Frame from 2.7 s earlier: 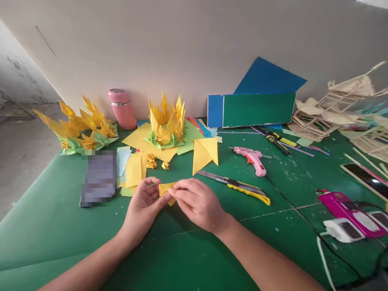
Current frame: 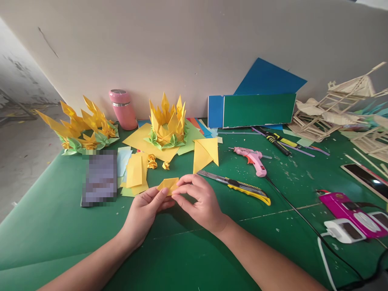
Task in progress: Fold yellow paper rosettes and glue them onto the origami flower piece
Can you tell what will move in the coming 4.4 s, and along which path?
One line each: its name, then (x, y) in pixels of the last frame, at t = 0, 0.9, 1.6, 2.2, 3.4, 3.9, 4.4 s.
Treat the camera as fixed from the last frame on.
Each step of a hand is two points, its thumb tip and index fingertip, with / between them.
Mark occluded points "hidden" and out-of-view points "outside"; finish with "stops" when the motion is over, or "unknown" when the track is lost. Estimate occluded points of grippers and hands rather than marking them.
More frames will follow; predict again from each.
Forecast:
small yellow paper rosette: (169, 186) (171, 190) (174, 192) (172, 195) (173, 195) (173, 197) (169, 201)
left hand: (173, 189)/(174, 195) (178, 198)/(176, 196) (173, 198)/(167, 188) (175, 194)/(169, 200) (176, 191)/(173, 198) (176, 191)/(172, 198) (177, 201)/(171, 206)
right hand: (175, 194)/(172, 197) (174, 193)/(183, 188) (171, 199)/(179, 197) (176, 191)/(175, 193) (177, 192)/(174, 198) (177, 193)/(172, 200) (174, 198)/(175, 202)

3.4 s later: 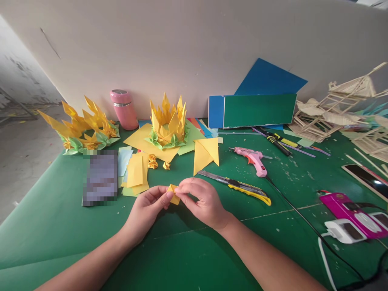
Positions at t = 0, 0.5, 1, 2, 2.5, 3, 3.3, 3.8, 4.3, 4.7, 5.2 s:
small yellow paper rosette: (174, 195) (173, 196) (169, 201) (170, 201) (171, 201) (173, 195) (174, 197) (174, 202) (174, 206) (174, 206) (173, 202)
left hand: (176, 191)/(173, 198) (177, 190)/(173, 197) (177, 201)/(171, 206) (180, 199)/(171, 203) (178, 195)/(173, 199) (176, 193)/(172, 195) (175, 193)/(173, 194) (174, 196)/(173, 197) (174, 199)/(172, 204) (171, 199)/(170, 205) (173, 196)/(171, 199)
right hand: (177, 192)/(175, 198) (178, 193)/(172, 200) (175, 197)/(175, 202) (176, 195)/(171, 199) (176, 195)/(171, 201) (184, 184)/(177, 184) (175, 193)/(175, 193) (174, 199)/(177, 198) (174, 204)/(176, 200) (175, 204)/(180, 206) (175, 200)/(180, 203)

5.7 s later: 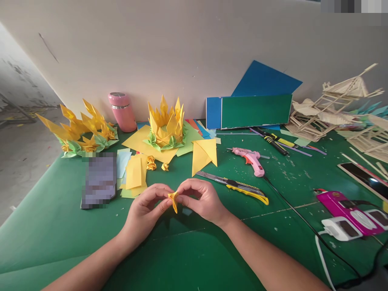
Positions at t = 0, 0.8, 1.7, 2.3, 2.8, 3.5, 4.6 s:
small yellow paper rosette: (173, 200) (175, 200) (167, 191) (170, 194) (167, 190) (171, 193) (171, 192)
left hand: (173, 199)/(171, 201) (175, 200)/(175, 199) (168, 190)/(164, 191) (173, 193)/(168, 195) (164, 193)/(162, 191) (162, 192)/(170, 193) (170, 192)/(171, 186)
right hand: (173, 200)/(177, 199) (175, 204)/(180, 200) (176, 190)/(179, 191) (175, 193)/(172, 199) (174, 188)/(174, 196) (172, 193)/(178, 196) (180, 190)/(179, 197)

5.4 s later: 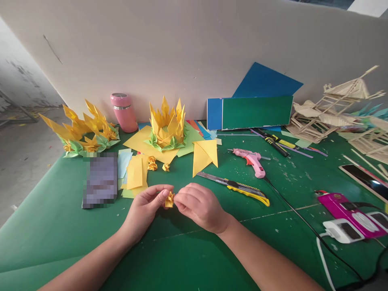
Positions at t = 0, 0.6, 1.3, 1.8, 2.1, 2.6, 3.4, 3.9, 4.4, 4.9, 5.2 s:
small yellow paper rosette: (169, 200) (173, 191) (175, 201) (170, 202) (172, 193) (172, 194) (173, 195) (173, 198) (174, 199) (172, 196) (161, 188)
left hand: (170, 189)/(171, 191) (173, 192)/(177, 186) (178, 196)/(180, 205) (170, 191)/(171, 195) (178, 198)/(173, 190) (176, 199)/(173, 193) (173, 198)/(175, 190) (176, 195)/(174, 195) (175, 196)/(180, 196) (175, 198)/(180, 193) (169, 189)/(168, 178)
right hand: (176, 198)/(174, 205) (181, 190)/(180, 198) (180, 203)/(174, 207) (176, 202)/(174, 210) (178, 193)/(178, 197) (178, 196)/(177, 197) (179, 196)/(178, 202) (179, 196)/(177, 204) (178, 199)/(177, 204) (177, 195)/(173, 199) (199, 170)/(191, 164)

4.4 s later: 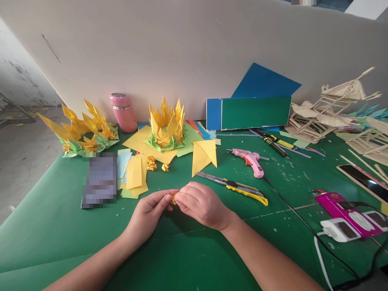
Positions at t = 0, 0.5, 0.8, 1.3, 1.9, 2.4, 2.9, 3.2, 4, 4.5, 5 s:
small yellow paper rosette: (173, 199) (172, 196) (161, 188) (155, 177) (150, 175) stops
yellow paper sheet with diagonal fold: (200, 159) (200, 159) (200, 159) (200, 159) (198, 159) (189, 156) (161, 184) (165, 190) (169, 201) (175, 202) (173, 208)
left hand: (174, 196)/(180, 196) (175, 198)/(180, 193) (169, 189)/(168, 178) (157, 182)/(155, 180) (150, 183)/(160, 182) (173, 197)/(178, 188) (162, 180)/(169, 179) (168, 186)/(170, 182) (174, 195)/(175, 207) (178, 196)/(182, 206) (177, 198)/(178, 211)
right hand: (177, 198)/(177, 204) (176, 195)/(173, 199) (199, 170)/(191, 165) (214, 162)/(210, 158) (202, 167)/(201, 160) (202, 166)/(196, 154) (175, 212)/(166, 208) (182, 198)/(169, 201) (172, 202)/(178, 202) (171, 199)/(175, 187) (175, 192)/(181, 200)

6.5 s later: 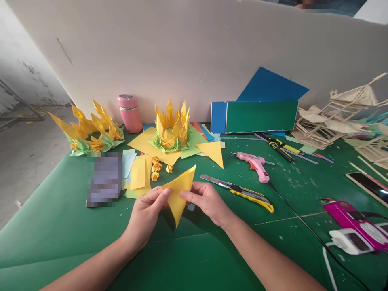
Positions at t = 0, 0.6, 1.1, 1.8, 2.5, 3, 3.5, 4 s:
yellow paper sheet with diagonal fold: (179, 194) (182, 197) (182, 199) (179, 200) (170, 193) (162, 187) (177, 198) (175, 198)
left hand: (172, 191)/(170, 206) (177, 193)/(172, 199) (174, 192)/(170, 201) (180, 196)/(174, 198) (172, 188)/(163, 189) (164, 181)/(159, 180) (178, 196)/(168, 200) (185, 206)/(180, 199)
right hand: (179, 193)/(176, 195) (179, 195)/(183, 200) (179, 197)/(181, 201) (177, 200)/(181, 202) (174, 202)/(184, 208) (171, 221)/(178, 221) (176, 199)/(187, 202) (178, 197)/(187, 202)

